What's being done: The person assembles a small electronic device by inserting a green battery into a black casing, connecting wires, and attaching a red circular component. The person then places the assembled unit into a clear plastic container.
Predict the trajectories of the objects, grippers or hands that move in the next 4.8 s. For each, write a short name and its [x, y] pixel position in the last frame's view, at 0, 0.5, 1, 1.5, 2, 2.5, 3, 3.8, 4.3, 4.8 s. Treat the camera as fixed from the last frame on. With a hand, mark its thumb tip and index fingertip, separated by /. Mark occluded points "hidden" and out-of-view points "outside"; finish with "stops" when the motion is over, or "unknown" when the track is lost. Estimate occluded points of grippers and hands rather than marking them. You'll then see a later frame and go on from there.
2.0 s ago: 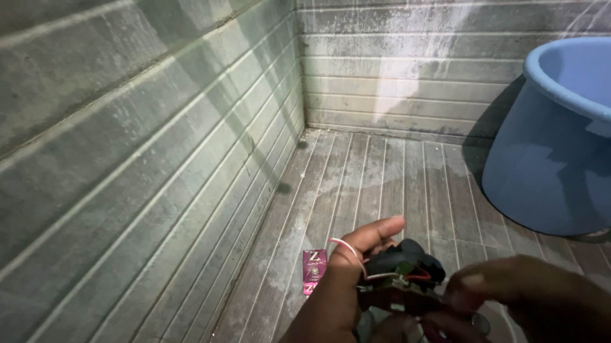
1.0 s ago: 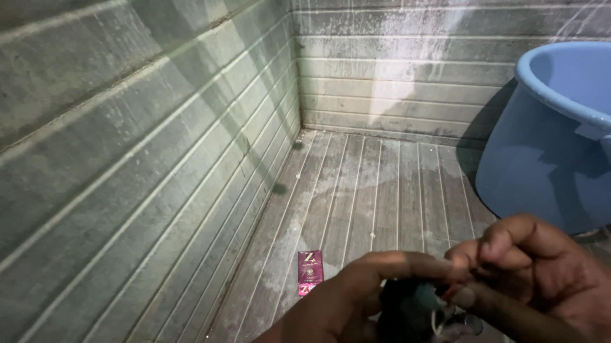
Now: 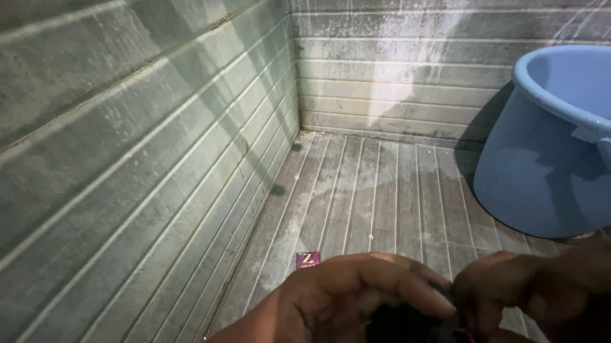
round black casing: [406, 326] [396, 315] [387, 301] [384, 300] [391, 308] [383, 282] [375, 291] [383, 270] [393, 284] [381, 295]
green battery: hidden hidden hidden hidden hidden hidden [404, 336] [388, 302] [379, 284] [373, 301]
red circular circuit board with wires: hidden hidden [449, 321] [447, 322] [443, 319] [414, 303] [408, 299] [401, 309] [397, 324] [390, 336]
left hand: [379, 336]/[432, 296] outside/[431, 274] [375, 329]/[394, 190] [363, 319]/[377, 190] [374, 248]/[404, 222] [355, 262]/[417, 263] [350, 264]/[407, 270] [349, 258]/[406, 268] [371, 268]/[409, 266] [374, 302]/[393, 265]
right hand: [514, 330]/[506, 334] outside/[446, 337] [410, 331]/[421, 316] [415, 336]/[421, 311] outside/[467, 318] [445, 290]/[464, 242] [437, 290]/[457, 252] [440, 299]/[459, 249] [445, 312]/[457, 283] outside/[436, 331]

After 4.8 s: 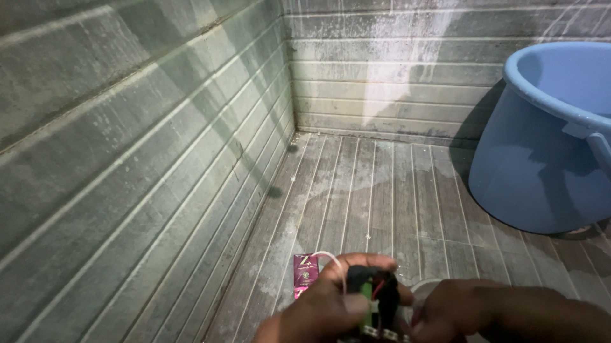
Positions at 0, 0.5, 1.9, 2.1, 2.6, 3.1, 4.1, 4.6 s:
round black casing: [374, 293] [374, 276] [386, 323] [382, 322] [373, 326] [381, 333] [381, 331] [374, 318]
green battery: [367, 300] [379, 277] [377, 320] [376, 319] [365, 324] [372, 328] [374, 328] [372, 317]
red circular circuit board with wires: [384, 334] [436, 328] [406, 266] [401, 264] hidden hidden hidden hidden
left hand: [368, 301]/[386, 263] [377, 282]/[376, 246] [368, 260]/[418, 276] [369, 259]/[423, 285] [364, 270]/[398, 301] [372, 280]/[406, 304] [373, 280]/[408, 309] [359, 265]/[406, 273]
right hand: outside/[429, 328] [486, 312]/[463, 309] [437, 267]/[437, 260] [415, 285]/[405, 251] [394, 301]/[385, 289] [399, 297]/[392, 293] [404, 290]/[399, 294] [407, 294]/[393, 282]

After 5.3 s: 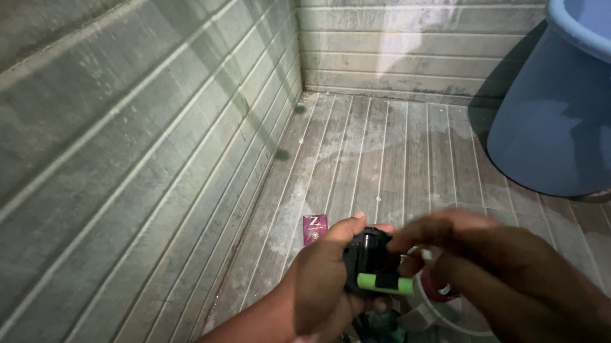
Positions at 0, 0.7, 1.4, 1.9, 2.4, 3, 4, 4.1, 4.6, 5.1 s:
round black casing: [370, 261] [370, 261] [369, 258] [381, 268] [381, 269] [384, 269] stops
green battery: [385, 283] [387, 284] [393, 250] [386, 260] [392, 258] [385, 262] [388, 268] stops
red circular circuit board with wires: hidden [407, 245] [395, 226] [400, 229] [401, 228] [404, 230] [408, 229] stops
left hand: [355, 217]/[394, 232] [357, 220]/[397, 238] [351, 209]/[397, 227] [362, 220]/[410, 233] [363, 220]/[411, 232] [364, 224]/[410, 232] [367, 222]/[418, 234] [368, 222]/[418, 234] [370, 228]/[410, 230] [375, 227]/[420, 235]
right hand: [438, 263]/[416, 251] [414, 312]/[399, 287] [424, 253]/[439, 272] [397, 283]/[409, 278] [409, 286]/[419, 268] [384, 290]/[396, 271] [393, 289]/[402, 266] [395, 288]/[405, 265] [399, 291]/[398, 271] [398, 296]/[402, 278]

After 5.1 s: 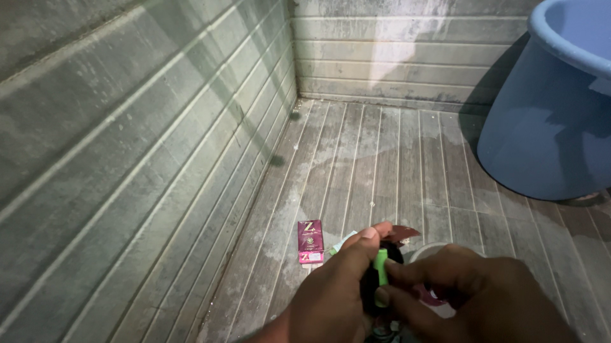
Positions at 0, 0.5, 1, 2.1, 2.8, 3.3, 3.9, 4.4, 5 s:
round black casing: [380, 278] [378, 279] [382, 275] [383, 286] [386, 284] [385, 287] [378, 279] [370, 261] [370, 262]
green battery: [382, 274] [377, 280] [380, 274] [384, 283] [387, 283] [386, 287] [378, 274] [373, 264] [366, 263]
left hand: [370, 233]/[414, 240] [370, 239]/[409, 246] [375, 228]/[420, 240] [375, 241]/[422, 248] [379, 235]/[416, 254] [378, 238]/[426, 264] [370, 239]/[417, 259] [383, 242]/[409, 251] [372, 240]/[406, 254]
right hand: [393, 302]/[397, 284] [387, 307]/[385, 293] [402, 296]/[404, 221] [386, 310]/[371, 251] [405, 333]/[385, 246] [404, 337]/[392, 278] [401, 309]/[389, 282] [395, 288]/[384, 274] [418, 312]/[381, 290]

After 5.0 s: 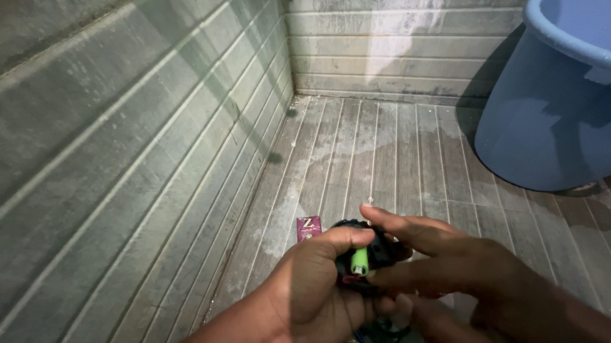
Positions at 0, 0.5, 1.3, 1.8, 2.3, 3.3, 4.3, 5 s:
round black casing: [364, 255] [363, 252] [362, 248] [358, 248] [354, 246] [358, 248] [353, 243] [351, 242]
green battery: [360, 257] [360, 255] [361, 251] [356, 250] [353, 248] [361, 249] [354, 241] [352, 242]
red circular circuit board with wires: hidden [401, 242] [397, 236] [387, 224] [387, 215] [380, 214] [370, 201] [383, 196]
left hand: [366, 233]/[400, 247] [367, 229]/[406, 247] [366, 231]/[402, 236] [358, 232]/[388, 234] [357, 228]/[381, 220] [362, 229]/[382, 216] [352, 221]/[367, 206] [347, 222]/[371, 201]
right hand: [411, 304]/[374, 282] [396, 317]/[375, 288] [396, 313]/[371, 283] [398, 309]/[365, 290] [401, 309]/[378, 294] [373, 317]/[380, 290] [377, 308]/[373, 282] [395, 292]/[388, 263]

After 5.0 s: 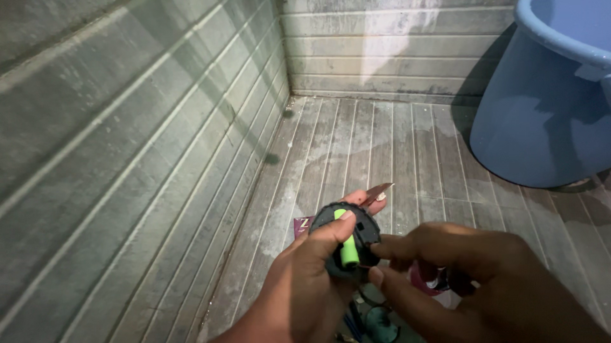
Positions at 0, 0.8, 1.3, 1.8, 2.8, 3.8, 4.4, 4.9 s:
round black casing: [346, 240] [345, 245] [346, 245] [351, 244] [369, 261] [409, 215] [447, 165] [386, 230]
green battery: [347, 240] [345, 246] [350, 244] [351, 244] [360, 259] [411, 215] [448, 163] [384, 228]
red circular circuit board with wires: [376, 193] [369, 207] [369, 207] [376, 202] [383, 209] [324, 225] [285, 174] [339, 233]
left hand: [341, 220]/[365, 199] [340, 223]/[365, 206] [345, 222]/[367, 210] [347, 218]/[373, 204] [349, 216]/[400, 212] [261, 187]/[336, 209] [246, 162]/[291, 169] [333, 198]/[354, 225]
right hand: [390, 289]/[383, 261] [377, 303]/[356, 284] [377, 295]/[360, 275] [416, 229]/[417, 217] [373, 280]/[385, 258] [431, 210]/[433, 223] [461, 163]/[475, 167] [402, 208]/[406, 220]

